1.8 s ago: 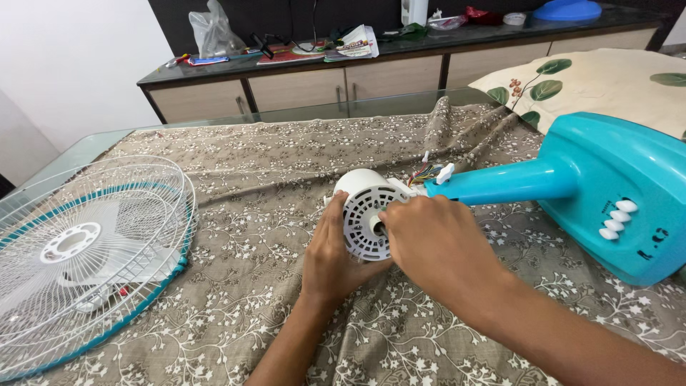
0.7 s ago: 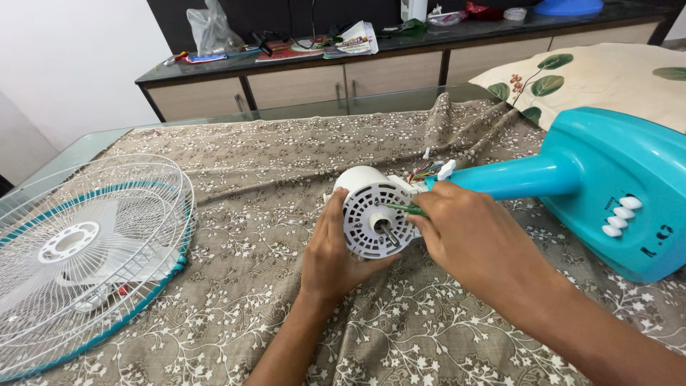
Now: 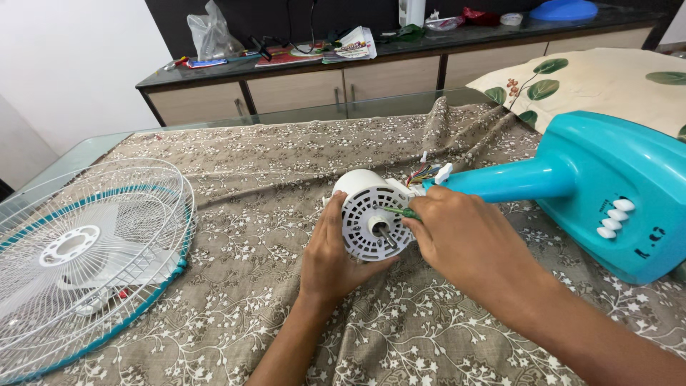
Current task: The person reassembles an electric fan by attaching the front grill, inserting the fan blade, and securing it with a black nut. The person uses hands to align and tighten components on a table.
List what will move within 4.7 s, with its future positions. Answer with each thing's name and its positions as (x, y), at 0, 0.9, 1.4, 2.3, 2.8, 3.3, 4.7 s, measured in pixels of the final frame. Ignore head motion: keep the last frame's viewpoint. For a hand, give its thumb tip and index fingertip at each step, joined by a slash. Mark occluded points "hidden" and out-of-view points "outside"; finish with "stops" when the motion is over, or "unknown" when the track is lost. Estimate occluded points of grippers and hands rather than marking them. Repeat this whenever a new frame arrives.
green screwdriver: (406, 212) (398, 214) (392, 216) (387, 219) (393, 219) (399, 219) (391, 215)
right hand: (405, 222)/(412, 213) (393, 224)/(423, 235) (395, 232)/(410, 224) (385, 234)/(400, 205) (407, 229)/(410, 222) (402, 233)/(409, 208) (404, 230)/(416, 232)

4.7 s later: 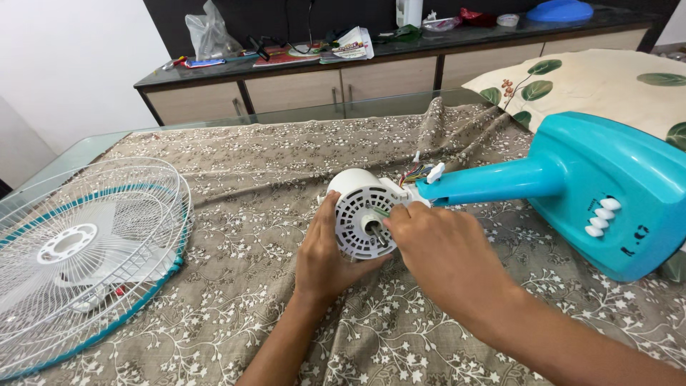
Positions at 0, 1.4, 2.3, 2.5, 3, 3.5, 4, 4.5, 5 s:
teal fan body with white motor: (504, 180) (503, 181) (515, 176) (523, 174) (519, 180) (499, 192) (496, 196) (490, 193) (493, 191)
green screwdriver: (383, 213) hidden (453, 253) (449, 258) stops
left hand: (387, 254)/(331, 192) (387, 252)/(331, 192) (390, 252)/(333, 191) (393, 255)/(334, 191) (395, 256)/(335, 195) (372, 229)/(307, 178) (372, 233)/(310, 174) (376, 233)/(328, 186) (384, 237)/(323, 185)
right hand: (396, 228)/(408, 230) (371, 207)/(397, 219) (454, 261)/(451, 246) (472, 235)/(470, 212) (480, 202)/(483, 166) (479, 222)/(457, 196) (469, 237)/(457, 189) (466, 220)/(459, 178) (475, 210)/(463, 174)

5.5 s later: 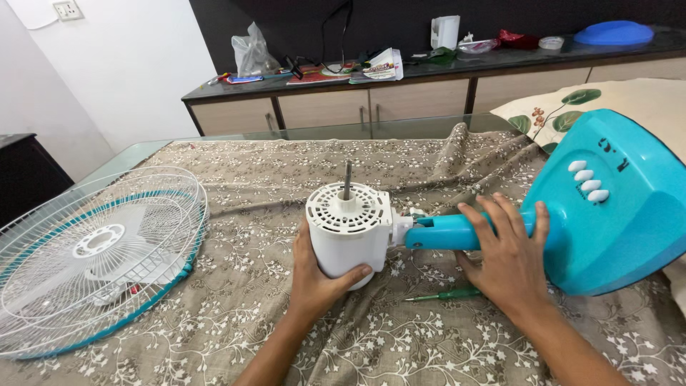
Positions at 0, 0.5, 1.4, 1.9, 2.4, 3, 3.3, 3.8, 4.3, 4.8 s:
teal fan body with white motor: (489, 231) (476, 230) (475, 237) stops
white wire grill with ring hub: (99, 240) (99, 240) (99, 240) (100, 245) (108, 226) (167, 131) (201, 103) (241, 92) (350, 116) (343, 178)
left hand: (369, 271)/(308, 211) (342, 256)/(300, 206) (189, 256)/(146, 233) (176, 254)/(164, 244) (175, 231)/(163, 235) (251, 220)/(239, 233) (281, 232)/(275, 250) (320, 257)/(306, 266) (204, 242)/(197, 198) (220, 247)/(264, 213)
right hand: (459, 253)/(463, 206) (439, 262)/(451, 212) unknown

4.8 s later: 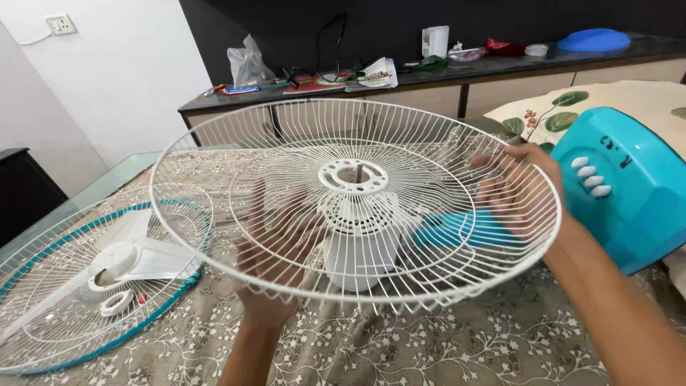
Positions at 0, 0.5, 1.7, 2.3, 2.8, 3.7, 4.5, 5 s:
white wire grill with ring hub: (353, 175) (358, 185) (361, 196) (356, 183) (352, 181) (353, 189) (354, 187) (362, 184)
left hand: (239, 240)/(279, 208) (220, 242)/(283, 212) (215, 233)/(282, 196) (199, 249)/(266, 199) (214, 247)/(283, 200) (227, 244)/(295, 206) (227, 244)/(296, 221) (214, 245)/(281, 226)
right hand: (509, 150)/(473, 163) (529, 153)/(491, 166) (558, 194)/(511, 213) (546, 191)/(518, 190) (530, 205)/(513, 211) (560, 194)/(545, 176) (544, 192)/(537, 168) (539, 194)/(529, 175)

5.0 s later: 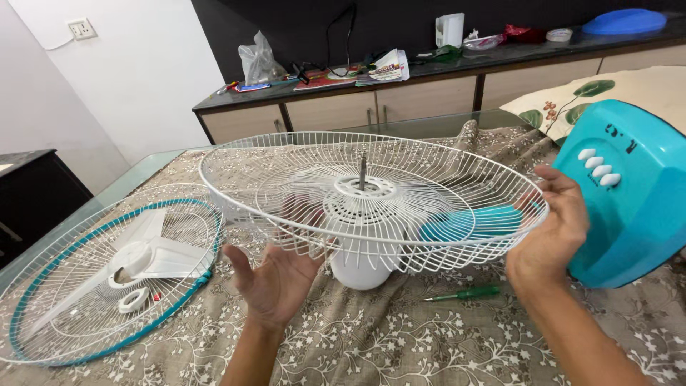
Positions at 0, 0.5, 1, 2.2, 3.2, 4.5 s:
white wire grill with ring hub: (363, 187) (367, 191) (371, 189) (363, 202) stops
left hand: (220, 248)/(285, 229) (225, 242)/(289, 225) (226, 253)/(296, 224) (222, 251)/(284, 210) (229, 250)/(282, 208) (266, 256)/(297, 211)
right hand: (555, 193)/(544, 172) (600, 192)/(567, 180) (580, 190)/(550, 208) (609, 177)/(573, 167) (550, 177)/(534, 161) (559, 176)/(533, 170)

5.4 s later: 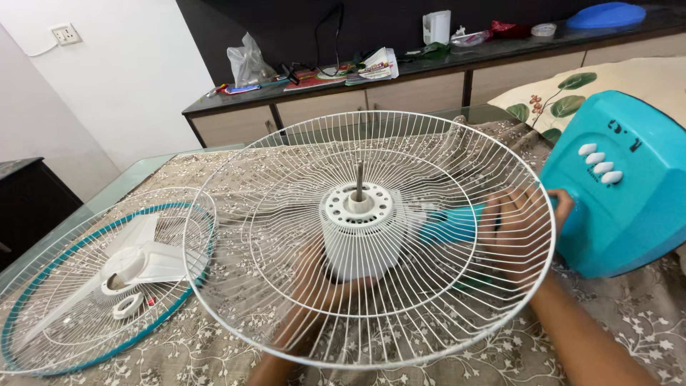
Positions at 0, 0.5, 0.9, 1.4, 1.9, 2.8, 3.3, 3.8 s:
teal fan body with white motor: (488, 222) (486, 220) (490, 222) (496, 225) (355, 226) stops
white plastic ring nut: (128, 307) (128, 307) (128, 307) (128, 307) (128, 307) (128, 307) (132, 301) (136, 295)
right hand: (490, 196)/(494, 206) (496, 193)/(501, 206) (496, 201)/(499, 204) (488, 234)/(500, 196) (368, 349)/(379, 309) (229, 334)/(232, 323) (232, 330)/(238, 321) (236, 330)/(241, 324)

